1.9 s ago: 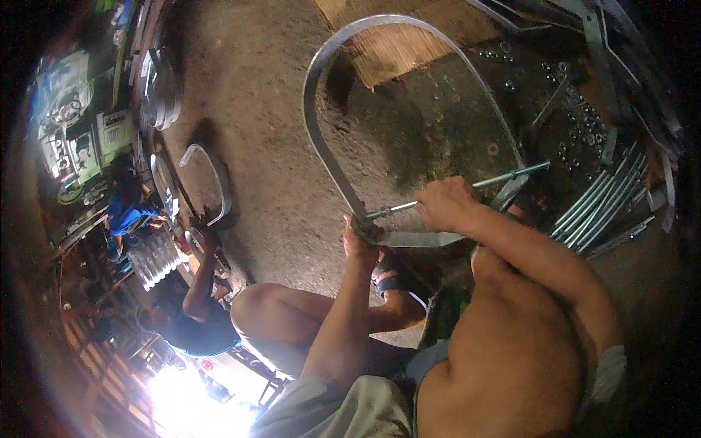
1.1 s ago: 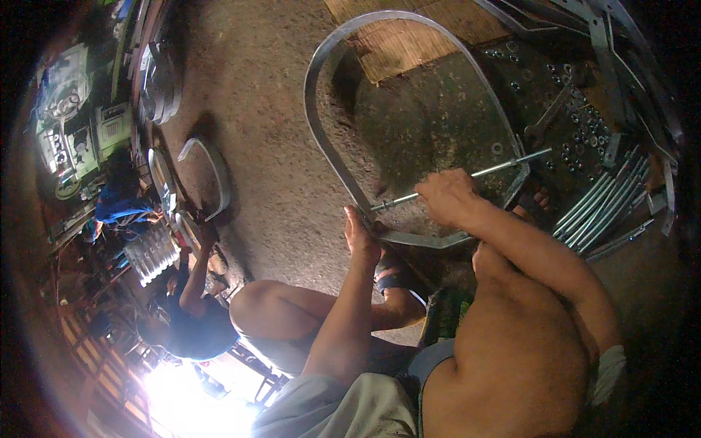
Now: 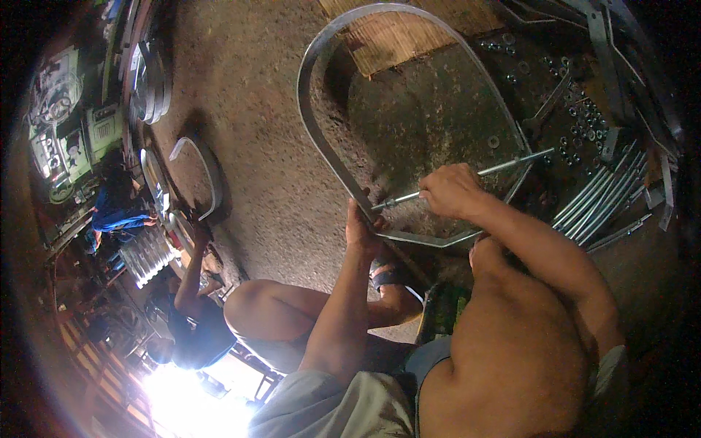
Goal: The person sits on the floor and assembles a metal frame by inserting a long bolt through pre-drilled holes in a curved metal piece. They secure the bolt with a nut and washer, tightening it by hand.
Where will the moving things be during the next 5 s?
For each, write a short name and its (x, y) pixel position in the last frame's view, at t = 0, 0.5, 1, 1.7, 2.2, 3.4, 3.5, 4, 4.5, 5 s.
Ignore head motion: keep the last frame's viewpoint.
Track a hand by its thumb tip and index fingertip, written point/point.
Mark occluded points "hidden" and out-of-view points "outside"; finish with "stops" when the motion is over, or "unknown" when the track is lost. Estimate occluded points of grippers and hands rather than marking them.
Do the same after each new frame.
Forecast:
U-shaped metal band: (372, 9) (370, 7) (365, 8) (357, 10) (348, 13) (363, 8) (360, 9) (361, 8) (359, 8) (364, 4)
angled metal bracket: (440, 242) (444, 244) (449, 230) (451, 231) (453, 231) (453, 230) (453, 226) (465, 221) (459, 221) (464, 224)
long threaded bolt: (462, 180) (455, 161) (452, 164) (455, 164) (455, 163) (447, 161) (441, 166) (441, 166) (431, 170) (442, 170)
left hand: (354, 198)/(366, 191) (346, 205)/(367, 198) (343, 206)/(364, 199) (342, 207)/(358, 196) (340, 203)/(367, 202) (382, 189)/(367, 178) (359, 202)/(347, 191) (381, 201)/(361, 192) (483, 146)/(475, 130) (481, 157)/(477, 148)
right hand: (424, 195)/(429, 191) (426, 189)/(427, 184) (421, 187)/(426, 183) (421, 189)/(426, 184) (419, 190)/(426, 186) (410, 182)/(404, 172) (434, 160)/(423, 155) (499, 158)/(505, 149) (491, 147)/(491, 145) (523, 145)/(527, 135)

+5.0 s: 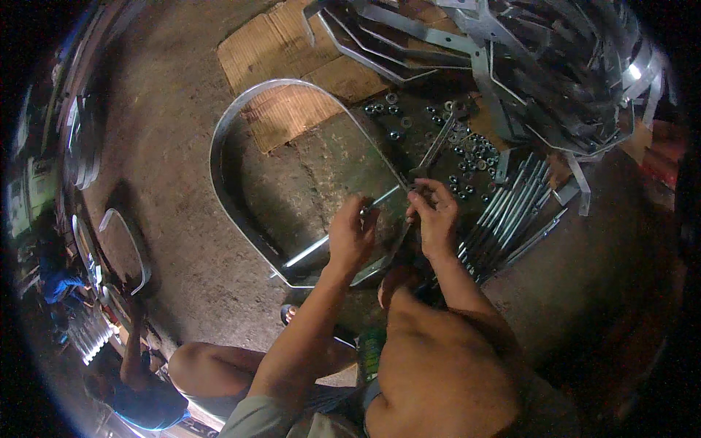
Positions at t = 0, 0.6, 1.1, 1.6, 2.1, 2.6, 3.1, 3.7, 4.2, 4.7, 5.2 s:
U-shaped metal band: (263, 85) (270, 82) (249, 93) (257, 86) (268, 83) (271, 82) (271, 79) (272, 76) (275, 76) (273, 74) (221, 79)
angled metal bracket: (367, 274) (369, 272) (376, 269) (374, 268) (367, 272) (366, 274) (364, 275) (369, 274) (370, 281) (370, 285) (347, 281)
long threaded bolt: (340, 230) (344, 234) (341, 236) (341, 231) (341, 225) (342, 225) (337, 223) (311, 257) (333, 237) (356, 216) (321, 260)
left hand: (374, 212)/(370, 204) (379, 220)/(376, 207) (391, 218)/(389, 199) (388, 210)/(380, 190) (381, 201)/(378, 192) (383, 181)/(375, 190) (388, 166)/(373, 180) (371, 179)/(367, 184) (383, 187)/(381, 176) (369, 193)/(364, 176) (298, 227)/(299, 177)
right hand: (411, 193)/(414, 184) (396, 208)/(392, 206) (422, 191)/(423, 178) (421, 192)/(421, 183) (415, 195)/(414, 188) (415, 198)/(416, 186) (411, 207)/(414, 182) (397, 223)/(395, 193) (395, 221)/(394, 205) (369, 233)/(382, 208) (333, 277)/(335, 217)

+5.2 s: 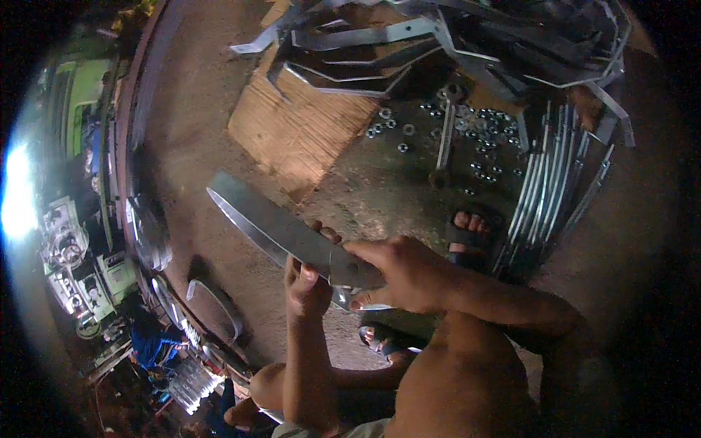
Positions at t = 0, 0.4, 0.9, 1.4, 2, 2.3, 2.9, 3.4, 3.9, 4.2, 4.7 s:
U-shaped metal band: (217, 183) (217, 182) (224, 174) (230, 169) (227, 171) (224, 173) (251, 160) (288, 259) (292, 260) (284, 256) (262, 162)
angled metal bracket: (370, 306) (374, 307) (375, 311) (382, 309) (379, 308) (378, 309) (409, 300) (427, 282) (431, 277) (418, 286) (420, 284)
long threaded bolt: (341, 293) (335, 290) (337, 283) (343, 280) (341, 282) (339, 286) (367, 256) (381, 262) (385, 261) (386, 258) (380, 262)
left hand: (312, 272)/(315, 226) (316, 260)/(319, 211) (327, 248)/(331, 206) (330, 245)/(334, 205) (329, 245)/(332, 208) (325, 251)/(331, 209) (402, 229)/(398, 212) (421, 228)/(418, 210) (424, 221)/(423, 208) (421, 213)/(423, 204) (411, 205)/(411, 200)
right hand: (356, 305)/(350, 253) (348, 292)/(359, 250) (342, 281)/(366, 243) (346, 270)/(361, 231) (342, 271)/(358, 229) (342, 273)/(356, 236) (409, 227)/(410, 206) (437, 201)/(429, 188) (436, 203)/(430, 186) (433, 204)/(426, 185) (437, 212)/(436, 191)

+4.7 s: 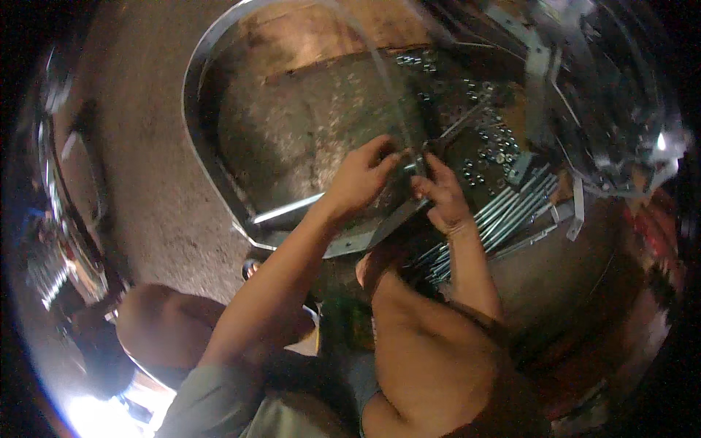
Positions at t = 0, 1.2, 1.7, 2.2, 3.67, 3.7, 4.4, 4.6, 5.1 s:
U-shaped metal band: (252, 4) outside outside outside outside (282, 1) (271, 3) (263, 7) (262, 7)
angled metal bracket: (353, 242) (383, 265) (378, 263) (365, 241) (372, 226) (366, 228) (356, 234) (354, 235) (347, 239)
long threaded bolt: (323, 198) (336, 192) (342, 191) (328, 190) (361, 166) (358, 166) (350, 169) (347, 171) (337, 177)
left hand: (399, 158)/(394, 151) (380, 160)/(376, 152) (388, 183)/(380, 191) (378, 159)/(379, 138) (300, 201)/(288, 182) (286, 203)/(269, 187) (269, 214)/(261, 207) (269, 217)/(259, 209) (253, 217)/(249, 210)
right hand: (416, 179)/(416, 156) (390, 186)/(387, 167) (386, 186)/(390, 162) (408, 146)/(427, 131) (450, 136)/(453, 125) (453, 134)/(455, 124) (330, 185)/(328, 171) (326, 188)/(326, 178) (306, 197)/(311, 186)

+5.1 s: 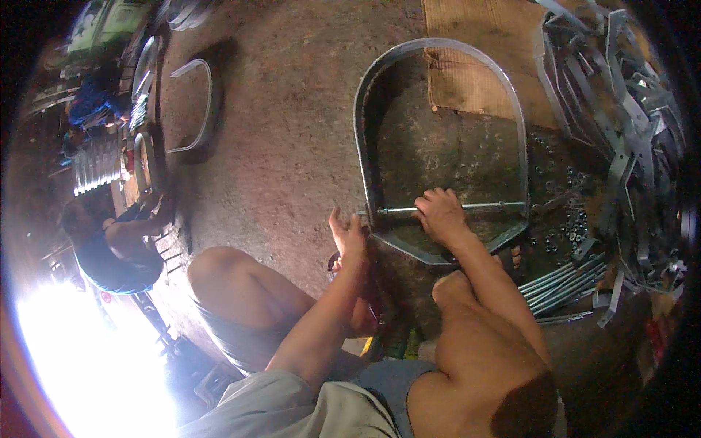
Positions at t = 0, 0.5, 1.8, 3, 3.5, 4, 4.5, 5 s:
U-shaped metal band: (432, 43) (442, 44) (456, 28) stops
angled metal bracket: (440, 261) (445, 260) (447, 245) stops
long threaded bolt: (445, 208) (452, 192) stops
small metal washer: hidden hidden hidden (551, 235) (546, 217) (537, 205) (526, 201) (523, 197)
left hand: (358, 214)/(354, 207) (347, 208)/(354, 208) (359, 178)/(359, 176) (392, 236)/(410, 208) (405, 309)/(429, 285) (390, 270)/(402, 251) (380, 226)/(380, 207) (383, 234)/(386, 215)
right hand: (415, 214)/(421, 207) (488, 190)/(491, 182) (532, 198)/(531, 194) (550, 235)/(556, 240) (545, 218)/(547, 212) (537, 205)/(543, 198) (527, 202)/(529, 199) (526, 199)/(526, 195)

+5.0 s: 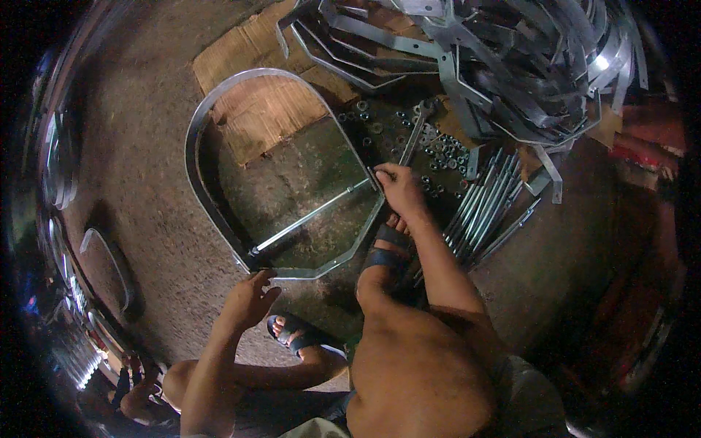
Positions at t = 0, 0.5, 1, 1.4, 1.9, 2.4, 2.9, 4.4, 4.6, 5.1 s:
small metal washer: hidden (406, 152) (287, 271) (224, 273) (226, 260) (227, 262) hidden hidden hidden hidden
steel hex nut: hidden hidden hidden hidden hidden hidden (425, 193) (244, 414) outside outside
steel hex nut: hidden hidden hidden hidden hidden hidden (429, 190) (321, 315) (364, 323) hidden
left hand: (277, 291)/(272, 274) (286, 290)/(282, 273) (281, 263)/(290, 258) (228, 270)/(229, 272) (227, 255)/(232, 257) (231, 258)/(232, 255) (232, 266)/(220, 258) (267, 424)/(249, 410) outside outside
right hand: (380, 172)/(379, 167) (403, 155)/(409, 146) (297, 279)/(291, 272) (370, 188)/(372, 182) (414, 198)/(421, 193) (413, 197)/(421, 190) (418, 191)/(427, 181) (330, 334)/(311, 296) (387, 355)/(356, 288) unknown

